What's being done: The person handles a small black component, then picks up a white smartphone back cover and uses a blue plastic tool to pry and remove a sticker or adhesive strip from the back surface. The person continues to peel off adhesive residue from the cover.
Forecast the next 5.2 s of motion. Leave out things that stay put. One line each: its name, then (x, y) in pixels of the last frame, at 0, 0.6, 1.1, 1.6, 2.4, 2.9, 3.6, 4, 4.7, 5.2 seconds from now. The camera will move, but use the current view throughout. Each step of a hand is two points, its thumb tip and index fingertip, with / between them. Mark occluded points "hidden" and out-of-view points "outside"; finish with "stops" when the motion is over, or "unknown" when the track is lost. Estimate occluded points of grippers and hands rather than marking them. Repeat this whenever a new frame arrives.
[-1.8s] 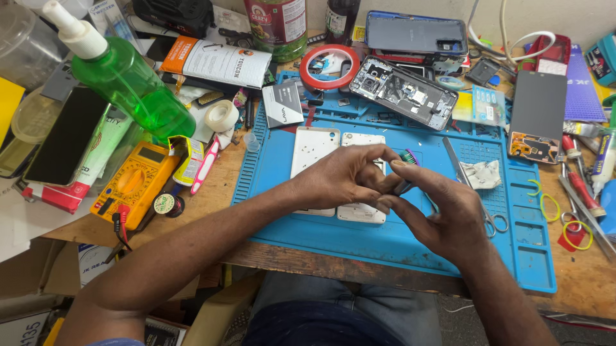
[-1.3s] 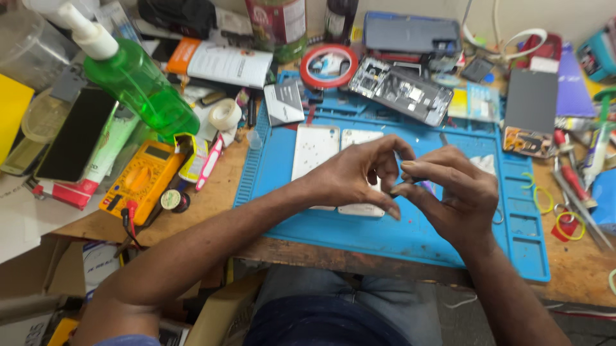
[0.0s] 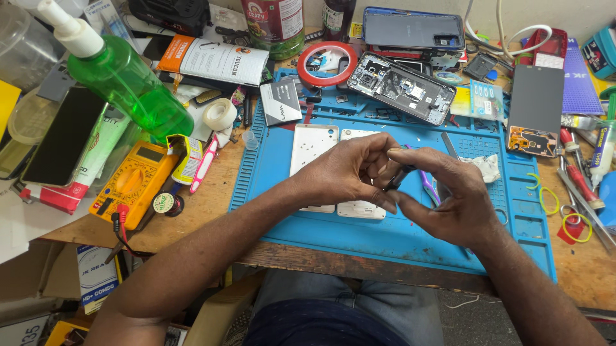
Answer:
black precision screwdriver: (398, 177) (396, 177) (405, 170) (434, 159) (404, 178) (401, 184) (395, 195) (393, 194) (401, 188) (403, 186)
left hand: (392, 205)/(401, 163) (389, 212)/(392, 170) (369, 205)/(374, 198) (308, 166)/(309, 162) (386, 206)/(404, 157) (378, 198)/(399, 169) (386, 211)/(406, 165) (389, 218)/(409, 157) (392, 217)/(415, 151) (393, 211)/(408, 157)
right hand: (394, 199)/(393, 152) (391, 201)/(396, 143) (396, 191)/(410, 125) (417, 178)/(458, 103) (389, 195)/(391, 150) (382, 205)/(390, 164) (397, 213)/(384, 180) (397, 220)/(388, 179) (391, 210)/(388, 168) (390, 209)/(388, 166)

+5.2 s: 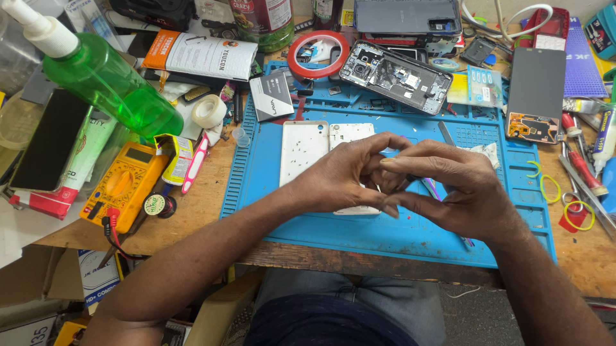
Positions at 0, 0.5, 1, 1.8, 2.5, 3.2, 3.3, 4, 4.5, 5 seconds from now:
black precision screwdriver: (404, 183) (397, 182) (399, 173) (461, 148) (463, 141) (378, 171) (378, 172) (357, 177) stops
left hand: (394, 208)/(410, 150) (392, 222)/(419, 159) (376, 210)/(380, 182) (387, 210)/(385, 203) (335, 163)/(336, 156) (354, 190)/(356, 158) (356, 190)/(357, 158) (350, 192)/(359, 144) (354, 196)/(371, 127) (350, 192)/(362, 123)
right hand: (392, 207)/(388, 162) (390, 203)/(381, 157) (389, 200)/(385, 133) (442, 173)/(489, 84) (446, 160)/(502, 69) (372, 189)/(380, 140) (372, 188)/(379, 141) (362, 189)/(345, 157) stops

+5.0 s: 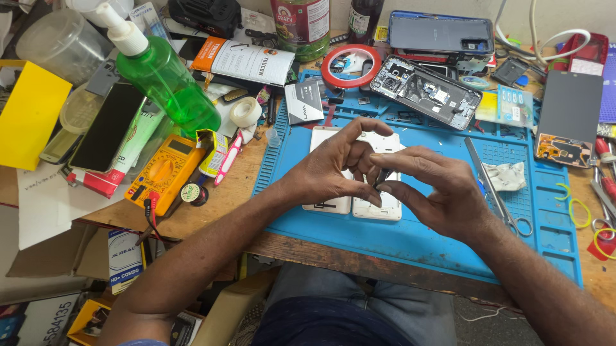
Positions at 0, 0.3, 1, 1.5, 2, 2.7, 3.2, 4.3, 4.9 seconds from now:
black precision screwdriver: (381, 178) (380, 180) (380, 180) (378, 175) (385, 176) (420, 147) (441, 135) (374, 173) (372, 171)
left hand: (373, 196)/(389, 133) (382, 202)/(400, 140) (382, 200)/(398, 148) (384, 214)/(395, 160) (358, 203)/(362, 197) (364, 205)/(362, 203) (359, 208)/(355, 205) (347, 182)/(351, 165) (353, 189)/(360, 167)
right hand: (384, 195)/(374, 159) (380, 202)/(375, 162) (380, 200)/(375, 163) (378, 200)/(376, 155) (382, 198)/(383, 135) (407, 165)/(440, 90) (424, 154)/(472, 70) (371, 190)/(378, 140) (365, 190)/(373, 140)

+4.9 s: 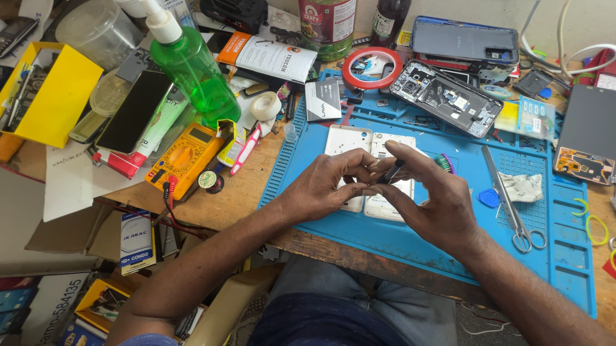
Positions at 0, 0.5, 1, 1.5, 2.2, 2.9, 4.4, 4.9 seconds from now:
black precision screwdriver: (390, 174) (378, 174) (379, 166) (380, 175) (382, 174) (384, 172) (386, 178) (380, 188)
left hand: (369, 191)/(377, 170) (364, 189)/(382, 158) (376, 188)/(387, 139) (372, 187)/(410, 135) (375, 200)/(408, 146) (376, 202)/(409, 150) (352, 194)/(358, 180) (365, 202)/(392, 171)
right hand: (381, 192)/(393, 143) (374, 195)/(367, 149) (373, 188)/(372, 145) (386, 179)/(373, 151) (383, 187)/(374, 153) (384, 190)/(380, 145) (383, 197)/(380, 147) (372, 208)/(369, 168)

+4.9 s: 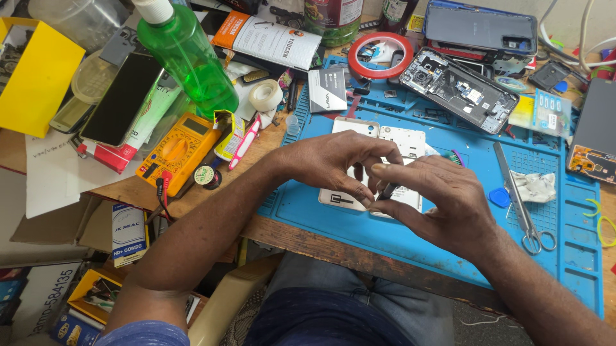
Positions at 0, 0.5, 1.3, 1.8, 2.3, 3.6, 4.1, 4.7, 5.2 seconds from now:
black precision screwdriver: (387, 191) (391, 190) (389, 192) (386, 189) (386, 186) (399, 173) (460, 147) (485, 124) (491, 149)
left hand: (369, 204)/(398, 172) (373, 206)/(418, 157) (377, 209)/(418, 158) (377, 212)/(421, 161) (378, 217)/(419, 161) (367, 207)/(366, 188) (356, 184)/(353, 175) (355, 139)/(362, 125) (392, 158)/(399, 131)
right hand: (377, 211)/(377, 169) (393, 207)/(377, 164) (387, 207)/(379, 171) (390, 211)/(386, 169) (390, 207)/(382, 162) (389, 200)/(403, 126) (430, 165)/(511, 82) (469, 136)/(491, 86) (477, 162)/(478, 133)

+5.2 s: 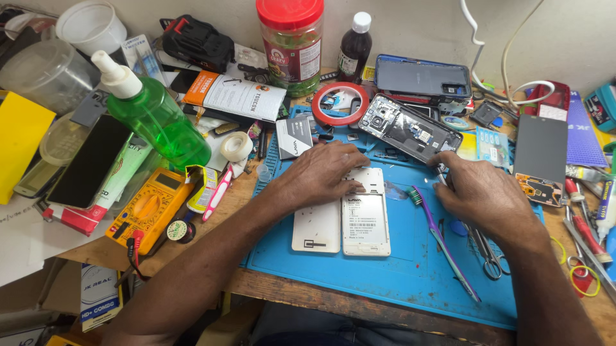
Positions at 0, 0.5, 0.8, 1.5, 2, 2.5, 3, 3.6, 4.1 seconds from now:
black precision screwdriver: (444, 179) (420, 199) stops
white smartphone with open battery bay: (365, 212) (362, 209) (368, 205) (364, 203) (358, 209) (352, 212) (349, 212) stops
left hand: (361, 190)/(366, 165) (366, 196)/(367, 168) (364, 193)/(372, 154) (363, 185)/(368, 153) (363, 186)/(381, 156) (361, 185)/(377, 162) stops
right hand: (437, 189)/(436, 163) (423, 174)/(425, 160) (379, 199)/(383, 178) (382, 208)/(373, 173) (381, 223)/(375, 174) (383, 237)/(371, 177) (388, 240)/(380, 190) (387, 240)/(381, 190) (387, 231)/(378, 179)

